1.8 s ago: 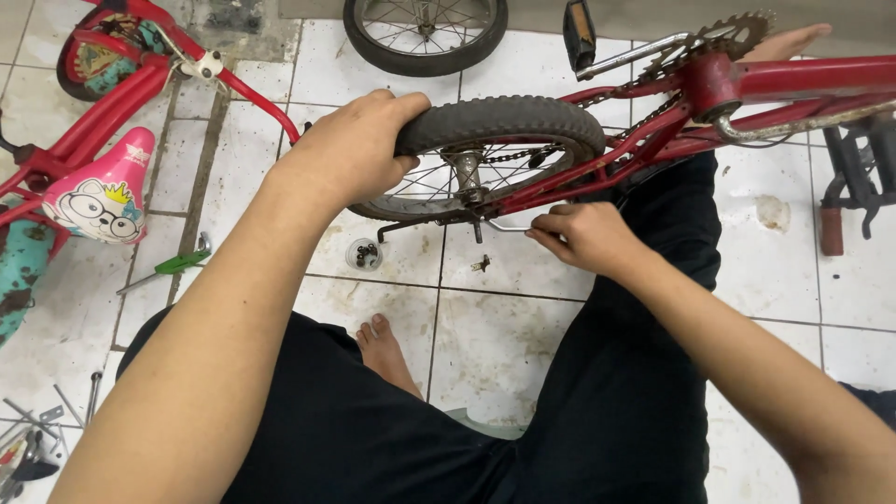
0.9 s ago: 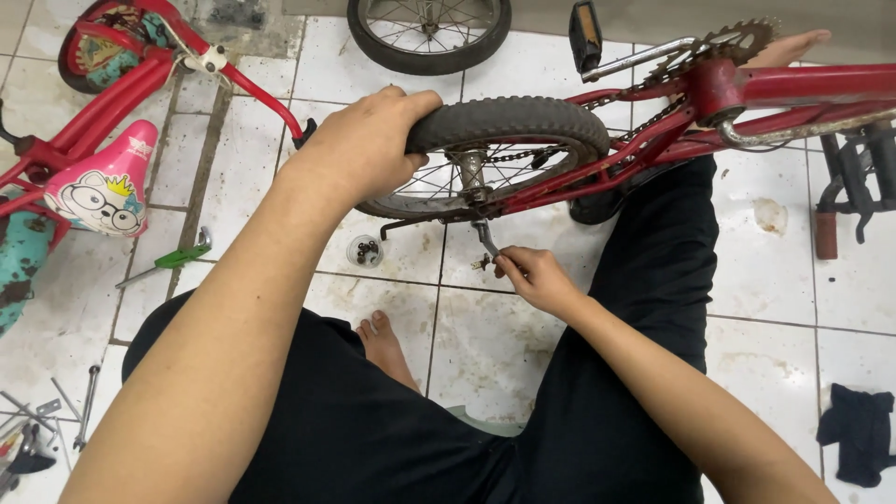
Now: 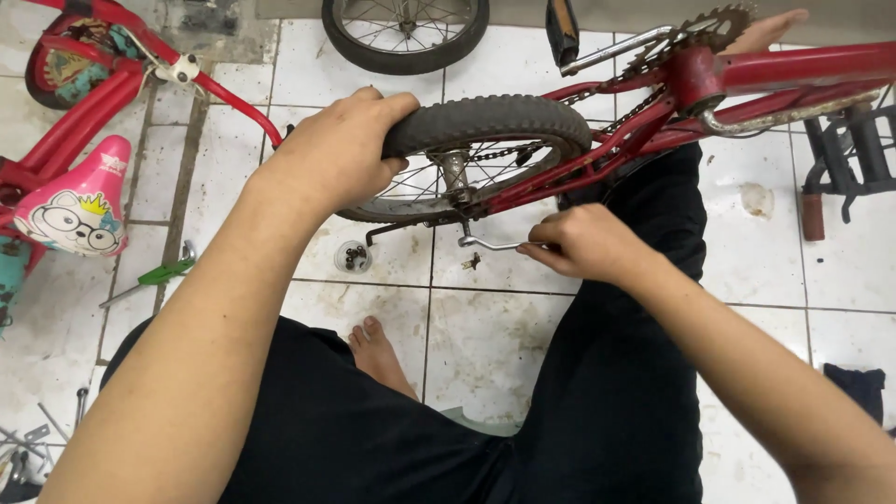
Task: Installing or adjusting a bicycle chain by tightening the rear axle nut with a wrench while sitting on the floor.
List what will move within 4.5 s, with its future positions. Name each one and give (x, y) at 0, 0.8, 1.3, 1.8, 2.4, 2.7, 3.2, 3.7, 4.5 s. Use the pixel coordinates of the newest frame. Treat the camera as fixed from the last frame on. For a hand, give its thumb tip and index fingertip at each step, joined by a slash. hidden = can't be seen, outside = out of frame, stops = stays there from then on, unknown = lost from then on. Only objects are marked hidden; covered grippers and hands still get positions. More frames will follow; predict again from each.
silver offset ring wrench: (532, 246) (529, 231) (533, 248) (500, 256) (503, 257) (504, 245) (532, 224) (503, 262) (531, 227)
right hand: (530, 246)/(543, 248) (522, 232)/(531, 230) (529, 250)/(546, 246) (505, 256)/(506, 262) (507, 259)/(509, 264) (508, 244)/(513, 245) (522, 224)/(538, 218) (513, 265)/(509, 267) (530, 230)/(533, 227)

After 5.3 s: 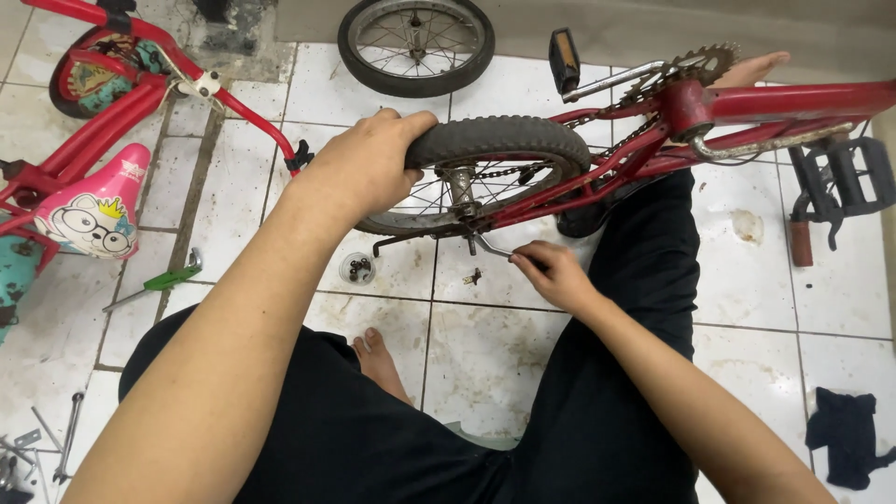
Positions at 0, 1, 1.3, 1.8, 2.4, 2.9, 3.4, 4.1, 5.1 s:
silver offset ring wrench: (512, 256) (510, 270) (522, 253) (535, 240) (491, 336) (469, 317) (469, 317) (468, 321) (510, 283)
left hand: (410, 174)/(431, 123) (409, 176)/(427, 124) (408, 176)/(426, 124) (410, 176)/(427, 124) (405, 174)/(424, 130) (408, 176)/(426, 134) (408, 176)/(428, 127) (408, 174)/(428, 126) (478, 169)/(456, 146)
right hand: (515, 256)/(512, 256) (518, 271)/(513, 272) (521, 254)/(519, 249) (530, 243)/(535, 242) (503, 336)/(510, 331) (492, 240)/(469, 242) (484, 233)/(471, 239) (494, 326)/(476, 310) (510, 290)/(506, 280)

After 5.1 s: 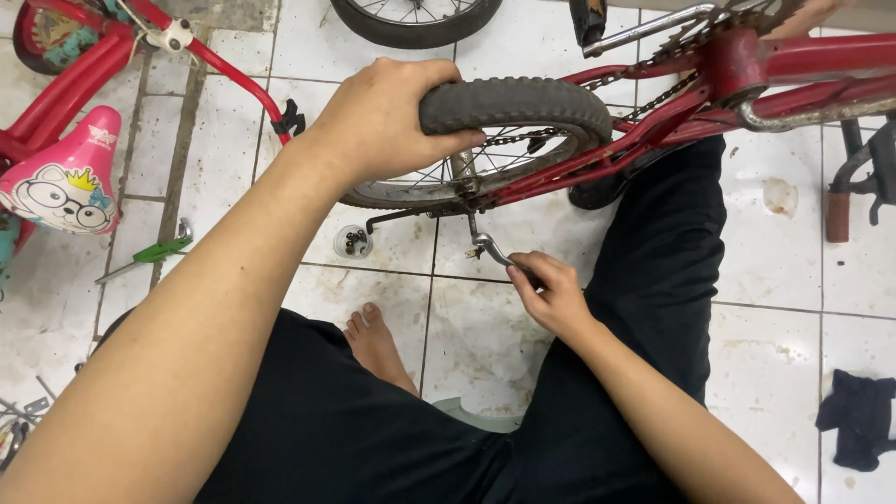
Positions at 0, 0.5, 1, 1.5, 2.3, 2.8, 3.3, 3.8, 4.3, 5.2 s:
silver offset ring wrench: (512, 266) (509, 244) (562, 225) (546, 254) (454, 286) (421, 258) (423, 251) (495, 240) (556, 212) (449, 280)
right hand: (513, 272)/(508, 261) (500, 243)/(501, 236) (525, 224)/(538, 221) (518, 258)/(530, 254) (465, 277)/(452, 275) (451, 247)/(434, 246) (450, 240)/(433, 238) (490, 239)/(485, 232) (526, 226)/(525, 227) (467, 269)/(448, 270)

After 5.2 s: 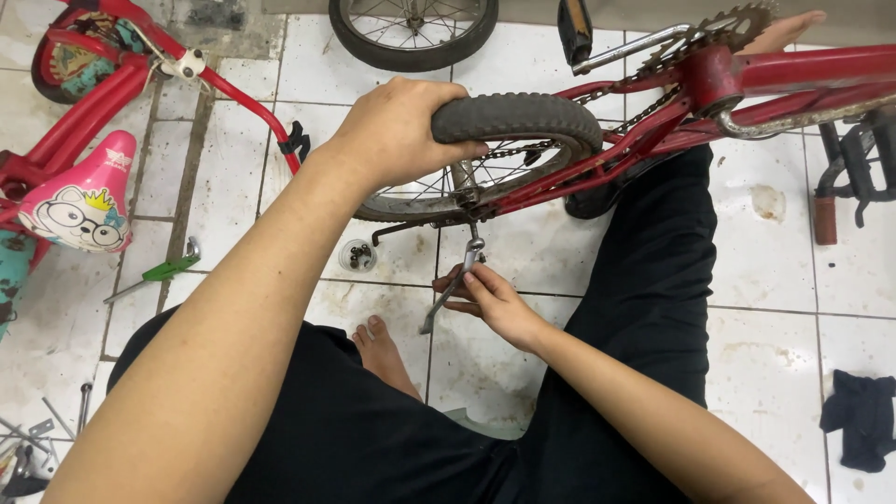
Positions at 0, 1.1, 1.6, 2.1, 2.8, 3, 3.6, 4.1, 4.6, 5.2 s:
silver offset ring wrench: (451, 287) (456, 253) (559, 227) (498, 283) (426, 268) (441, 265) (451, 257) (471, 251) (561, 240) (453, 288)
right hand: (468, 276)/(449, 277) (466, 249)/(451, 250) (515, 236)/(519, 231) (499, 279)/(489, 278) (457, 255)/(439, 256) (462, 255)/(448, 256) (465, 251)/(455, 250) (477, 252)/(466, 245) (512, 245)/(520, 247) (472, 269)/(457, 275)

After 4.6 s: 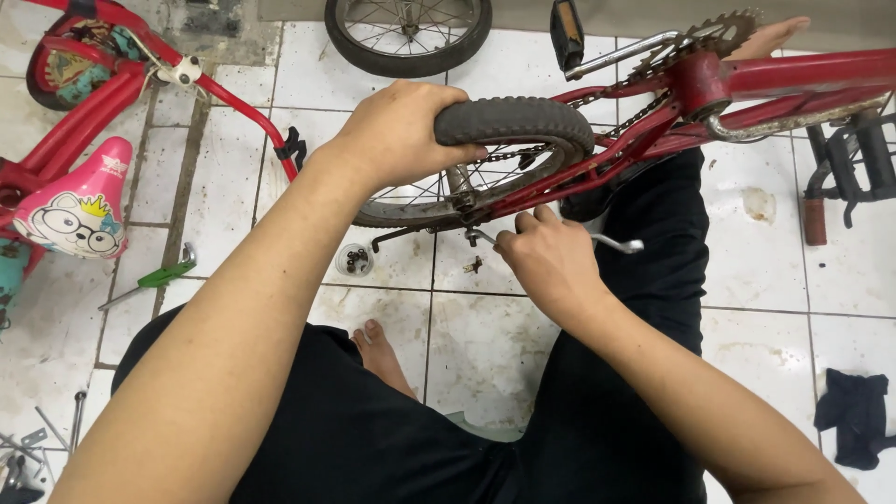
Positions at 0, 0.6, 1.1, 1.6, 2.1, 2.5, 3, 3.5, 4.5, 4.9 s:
silver offset ring wrench: (554, 239) (448, 289) (419, 267) (447, 260) (551, 239) (555, 269) (445, 293) (442, 254) (556, 237) (547, 249)
left hand: (475, 155)/(457, 137) (474, 156)/(452, 138) (472, 155)/(454, 136) (473, 157)/(451, 136) (473, 156)/(458, 133) (474, 157)/(459, 135) (473, 155)/(454, 136) (470, 154)/(456, 136) (464, 158)/(450, 123) (452, 170)/(439, 99)
right hand: (506, 245)/(514, 247) (467, 269)/(452, 275) (458, 250)/(441, 249) (463, 248)/(452, 250) (506, 241)/(502, 238) (511, 270)/(508, 263) (461, 281)/(451, 281) (460, 253)/(450, 249) (513, 243)/(504, 236) (508, 245)/(508, 239)

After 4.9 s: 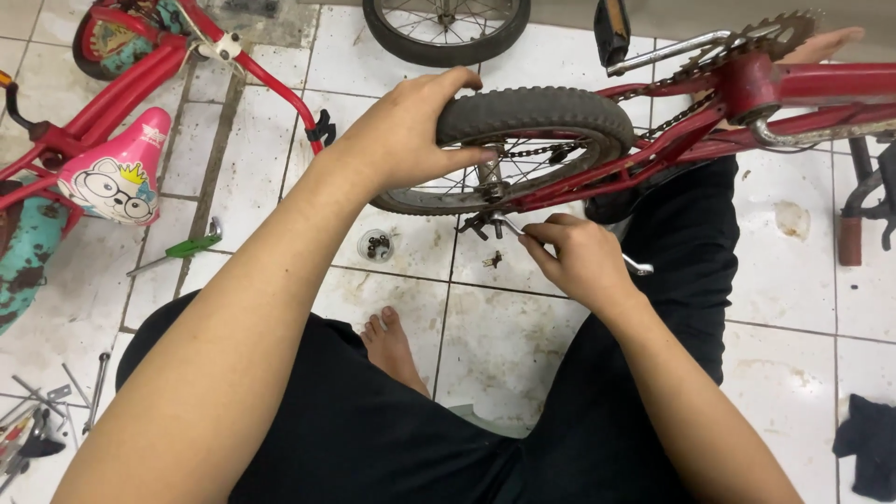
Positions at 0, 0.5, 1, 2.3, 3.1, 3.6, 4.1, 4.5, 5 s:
silver offset ring wrench: (570, 248) (547, 252) (536, 250) (524, 271) (476, 247) (578, 234) (535, 273) (488, 276) (487, 249)
black metal kickstand: (472, 224) (472, 224) (459, 228) (445, 205) stops
left hand: (482, 160)/(474, 86) (444, 87)/(433, 103) (482, 249)/(458, 227) (484, 206)/(438, 205) stops
right hand: (530, 240)/(530, 235) (520, 241)/(520, 237) (514, 243)/(510, 236) (519, 259)/(509, 266) (482, 240)/(469, 237) (527, 228)/(526, 229) (524, 264)/(518, 258) (494, 269)/(487, 262) (496, 244)/(490, 239)

